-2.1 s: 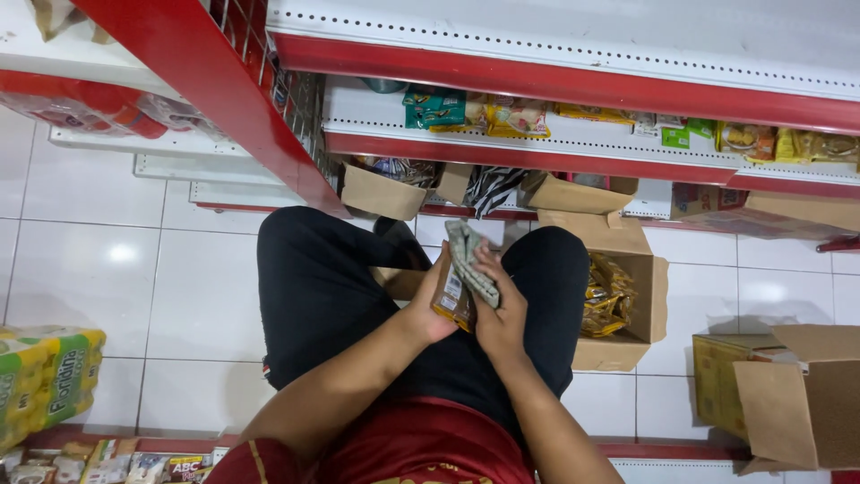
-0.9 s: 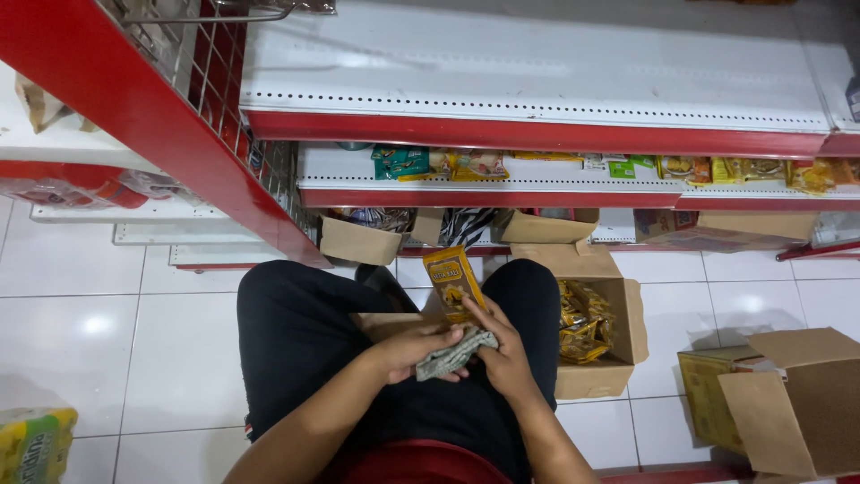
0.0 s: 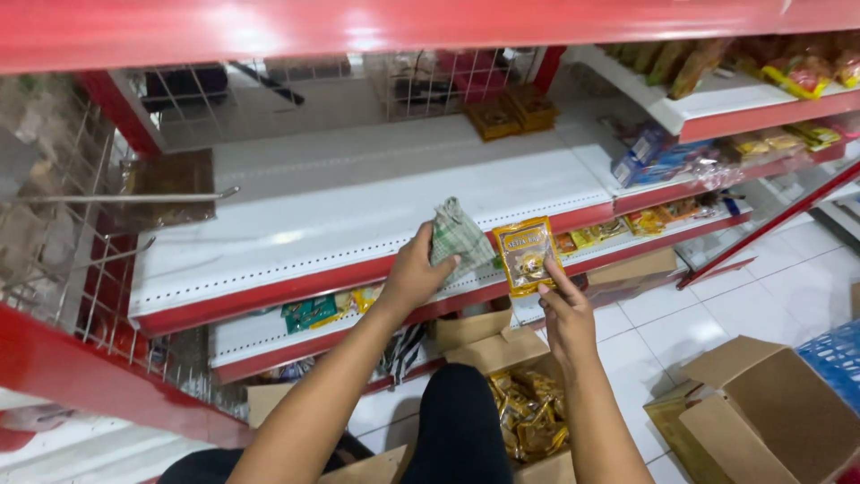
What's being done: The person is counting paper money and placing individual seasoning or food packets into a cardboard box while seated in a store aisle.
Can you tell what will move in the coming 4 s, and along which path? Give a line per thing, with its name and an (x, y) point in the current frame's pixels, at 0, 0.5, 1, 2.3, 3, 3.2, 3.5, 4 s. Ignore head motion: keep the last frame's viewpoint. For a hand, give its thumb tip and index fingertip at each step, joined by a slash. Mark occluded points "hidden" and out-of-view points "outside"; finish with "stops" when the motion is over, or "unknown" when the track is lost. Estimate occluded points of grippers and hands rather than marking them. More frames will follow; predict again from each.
green checked cloth: (460, 239) (458, 206) (458, 210) (455, 208) (469, 198) (473, 222) (497, 299) (476, 343)
yellow-brown coffee packet: (527, 254) (514, 171) (502, 141) (500, 131) hidden hidden hidden hidden
left hand: (456, 261)/(443, 227) (450, 213)/(431, 190) (448, 216)/(429, 196) (447, 214)/(427, 198) (462, 202)/(441, 186) (464, 219)/(455, 204) (484, 308)/(482, 289) (473, 345)/(465, 335)
right hand: (538, 291)/(545, 263) (528, 192)/(548, 174) (512, 151)/(507, 144) (503, 128)/(504, 127) (524, 284)/(516, 294) (497, 446)/(492, 450) outside/(494, 479) (496, 416)/(502, 414)

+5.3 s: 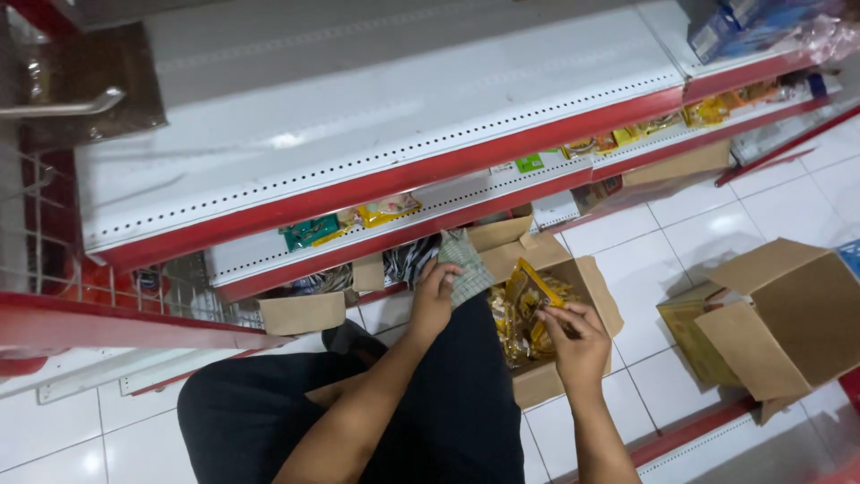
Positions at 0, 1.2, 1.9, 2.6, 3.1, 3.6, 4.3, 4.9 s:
green checked cloth: (464, 266) (362, 359) (367, 355) (375, 343) (388, 355) (366, 363) (342, 378) (375, 348)
yellow-brown coffee packet: (536, 292) (343, 392) (339, 391) (328, 380) (322, 380) (313, 390) (348, 379) (329, 402)
left hand: (451, 276)/(454, 266) (331, 384)/(339, 368) (321, 378)/(338, 361) (301, 370)/(325, 353) (314, 373)/(326, 359) (293, 375)/(304, 362) (305, 360)/(340, 344) (288, 366)/(336, 342)
right hand: (541, 317)/(546, 307) (367, 362)/(358, 361) (363, 362)/(362, 360) (378, 367)/(375, 343) (383, 358)/(381, 327) (362, 378)/(366, 345) (370, 383)/(341, 375) (381, 364)/(380, 335)

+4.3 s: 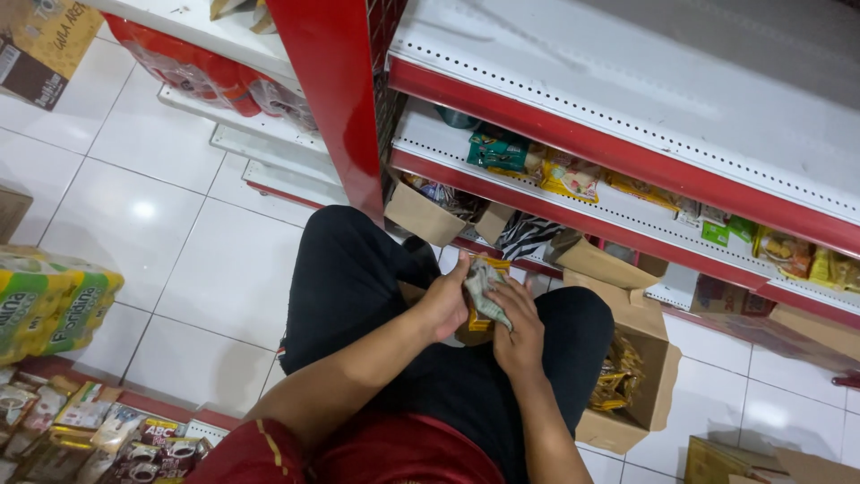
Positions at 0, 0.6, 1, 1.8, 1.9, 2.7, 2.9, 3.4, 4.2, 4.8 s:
green checked cloth: (486, 292) (531, 291) (480, 301) (517, 341) (523, 342) (619, 329) (665, 322) (817, 170) (808, 175) (803, 179)
yellow-brown coffee packet: (484, 296) (464, 301) (471, 317) (521, 303) (529, 303) (683, 299) (789, 314) outside outside outside
left hand: (467, 255)/(494, 265) (456, 249)/(504, 262) (460, 251)/(503, 267) (512, 304)/(516, 286) (510, 320)/(525, 305) (610, 332)/(598, 324) (660, 326)/(660, 310) (801, 219)/(827, 148) (792, 231)/(803, 163) (788, 236)/(796, 167)
right hand: (503, 314)/(490, 289) (526, 307)/(542, 285) (490, 326)/(488, 300) (532, 357)/(529, 320) (538, 359)/(536, 322) (634, 370)/(663, 330) (721, 380)/(755, 339) outside outside outside

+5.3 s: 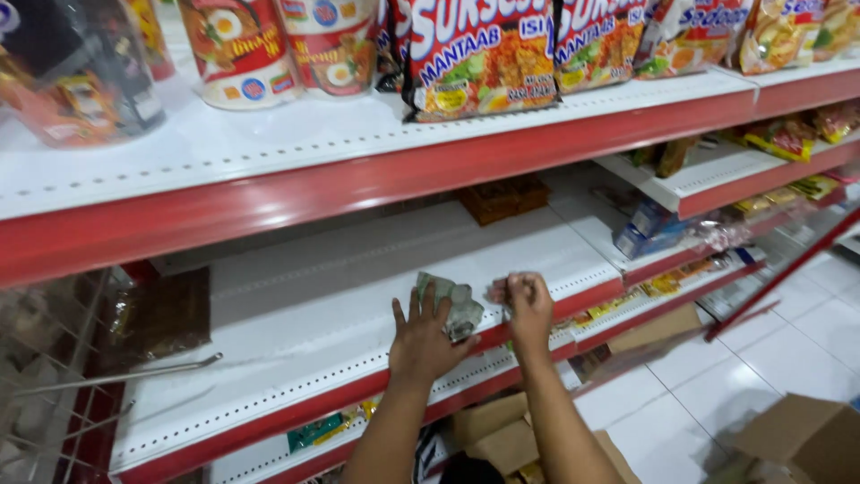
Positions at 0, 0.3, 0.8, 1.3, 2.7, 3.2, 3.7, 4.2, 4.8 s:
green checked cloth: (450, 304) (463, 316) (513, 424) (500, 463) outside outside outside outside outside
yellow-brown coffee packet: hidden hidden hidden hidden (551, 454) outside outside outside outside
left hand: (478, 341)/(447, 300) (471, 348)/(453, 308) (498, 447)/(506, 414) (498, 477)/(490, 446) outside outside outside outside outside
right hand: (513, 280)/(509, 286) outside outside outside (569, 471)/(572, 462) outside outside outside outside

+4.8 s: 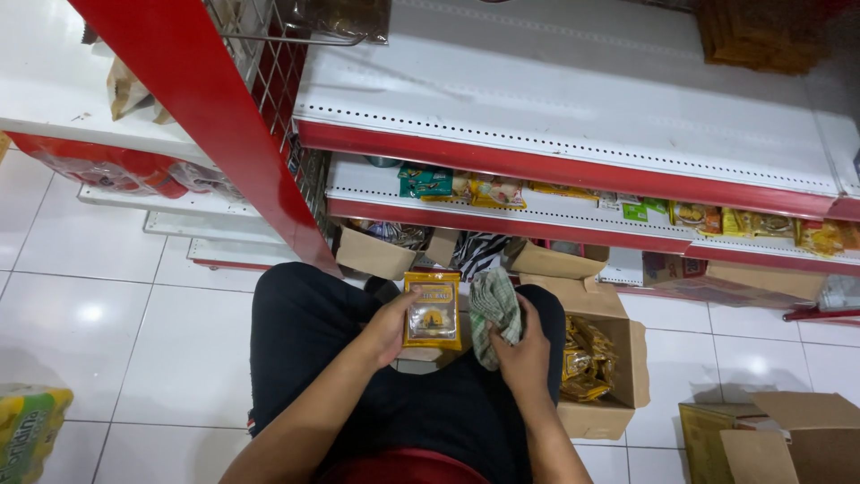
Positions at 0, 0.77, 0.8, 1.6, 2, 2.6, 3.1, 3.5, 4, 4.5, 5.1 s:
green checked cloth: (493, 312) (469, 319) (479, 313) (501, 337) (482, 310) (455, 353) (494, 319) (586, 233) (618, 119) stops
yellow-brown coffee packet: (431, 309) (432, 330) (433, 331) (439, 307) (453, 328) (447, 276) (504, 282) (693, 217) (727, 108) (739, 65) (755, 38)
left hand: (416, 287)/(437, 290) (431, 323)/(447, 314) (432, 322)/(448, 317) (428, 285)/(451, 298) (441, 294)/(479, 302) (432, 266)/(414, 251) (472, 324)/(458, 278) (582, 240)/(580, 220) (620, 157)/(626, 123) (621, 161)/(627, 124) (618, 164)/(627, 127)
right hand: (491, 325)/(511, 299) (473, 336)/(477, 311) (477, 330)/(483, 305) (503, 348)/(500, 334) (484, 328)/(492, 302) (466, 367)/(457, 350) (499, 340)/(499, 317) (632, 267)/(672, 230) (702, 142)/(721, 111) (688, 91)/(710, 58) (687, 74)/(725, 27)

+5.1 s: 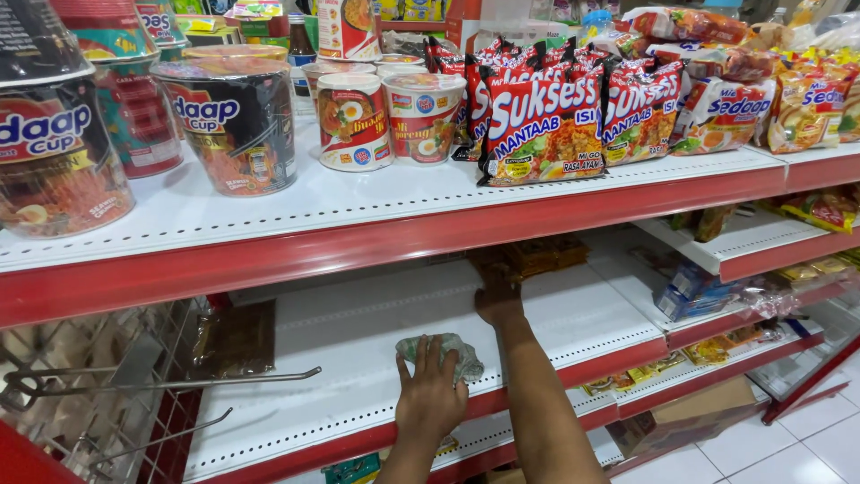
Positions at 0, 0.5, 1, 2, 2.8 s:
green checked cloth: (443, 355) (442, 354) (440, 353) (435, 358) outside
left hand: (459, 383)/(451, 352) (457, 382)/(449, 352) (456, 380)/(448, 349) (447, 382)/(437, 350) outside
right hand: (480, 292)/(482, 259) (475, 288)/(483, 260) (479, 277)/(492, 262) outside outside

